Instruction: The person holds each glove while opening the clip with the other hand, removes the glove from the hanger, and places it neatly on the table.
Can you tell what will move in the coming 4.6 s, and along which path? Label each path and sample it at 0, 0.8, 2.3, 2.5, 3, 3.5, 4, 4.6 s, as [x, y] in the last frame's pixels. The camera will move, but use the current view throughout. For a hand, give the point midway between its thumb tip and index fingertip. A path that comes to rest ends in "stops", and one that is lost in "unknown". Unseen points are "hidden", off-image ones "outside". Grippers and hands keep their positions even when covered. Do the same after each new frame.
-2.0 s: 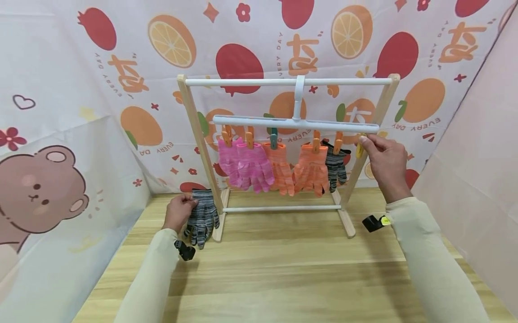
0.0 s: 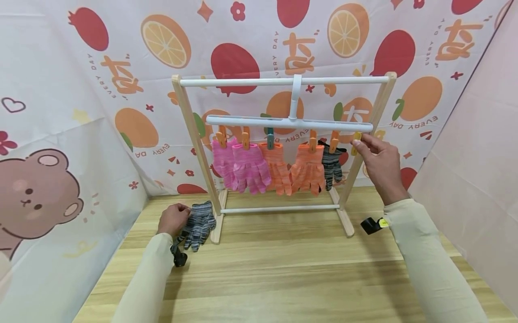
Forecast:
left hand: [174, 211] [217, 204] [319, 183] [324, 178] [321, 172] [315, 168] [312, 165] [316, 164]
right hand: [343, 137] [350, 136] [325, 140] [324, 139] [325, 136] [327, 136] [329, 136] [329, 130]

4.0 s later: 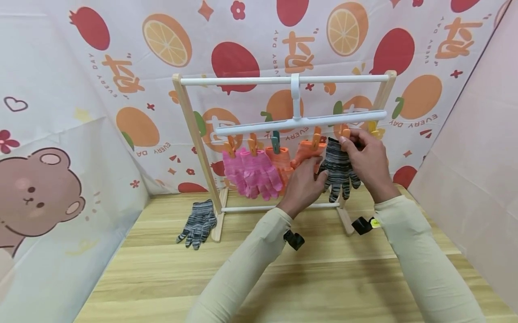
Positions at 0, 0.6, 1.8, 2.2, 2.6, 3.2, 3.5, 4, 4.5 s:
grey striped glove with black cuff edge: [339, 168] [338, 169] [339, 171] [338, 176] [334, 180] [326, 181] [321, 181] [317, 180] [311, 180]
left hand: [312, 163] [316, 162] [319, 160] [320, 164] [317, 171] [308, 171] [303, 172] [298, 171] [291, 170]
right hand: [329, 134] [329, 129] stops

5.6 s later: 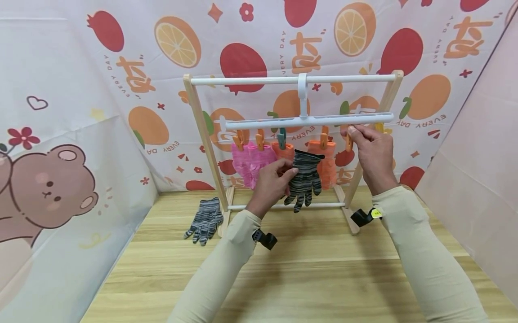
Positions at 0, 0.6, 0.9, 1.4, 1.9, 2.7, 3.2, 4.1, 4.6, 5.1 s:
grey striped glove with black cuff edge: [304, 179] [297, 179] [295, 179] [291, 179] [288, 179] [283, 181] [281, 181] [275, 181] [270, 182] [268, 183]
left hand: [285, 169] [277, 171] [275, 171] [271, 170] [267, 170] [263, 172] [260, 172] [254, 173] [248, 174] [245, 174]

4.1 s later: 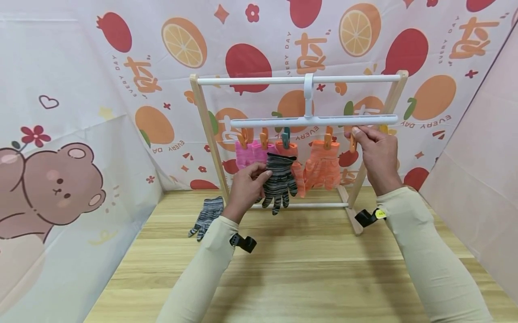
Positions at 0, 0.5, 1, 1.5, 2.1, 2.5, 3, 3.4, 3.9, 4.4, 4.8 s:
grey striped glove with black cuff edge: [279, 180] [274, 181] [272, 182] [267, 182] [262, 182] [258, 182] [252, 183] [250, 185] [248, 185] [245, 185] [238, 186]
left hand: [259, 172] [252, 173] [250, 173] [246, 174] [240, 173] [236, 173] [230, 174] [228, 176] [225, 176] [222, 176] [216, 177]

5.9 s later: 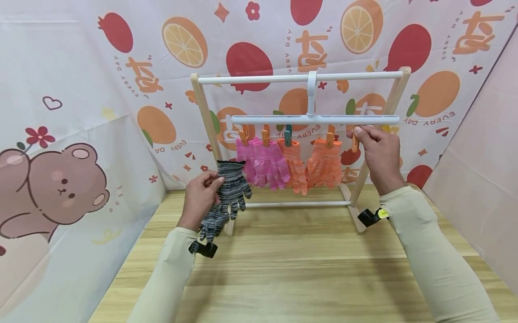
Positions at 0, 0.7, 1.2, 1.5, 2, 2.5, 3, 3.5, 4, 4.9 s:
grey striped glove with black cuff edge: [231, 187] [229, 188] [226, 189] [224, 190] [219, 193] [213, 195] [206, 197] [202, 199] [195, 203] [193, 209]
left hand: [210, 177] [206, 178] [203, 180] [201, 181] [197, 183] [189, 186] [183, 188] [179, 189] [171, 193] [170, 197]

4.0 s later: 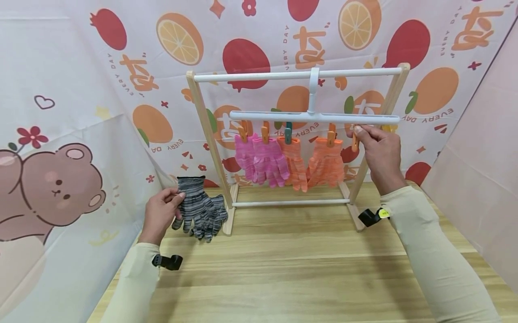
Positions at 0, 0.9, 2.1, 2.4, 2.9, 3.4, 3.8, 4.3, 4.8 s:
grey striped glove with black cuff edge: [193, 203] [191, 208] [188, 213] [186, 214] [186, 216] [186, 219] stops
left hand: [169, 193] [167, 197] [165, 201] [164, 202] [167, 203] [165, 207] [164, 208] [161, 211] [159, 214]

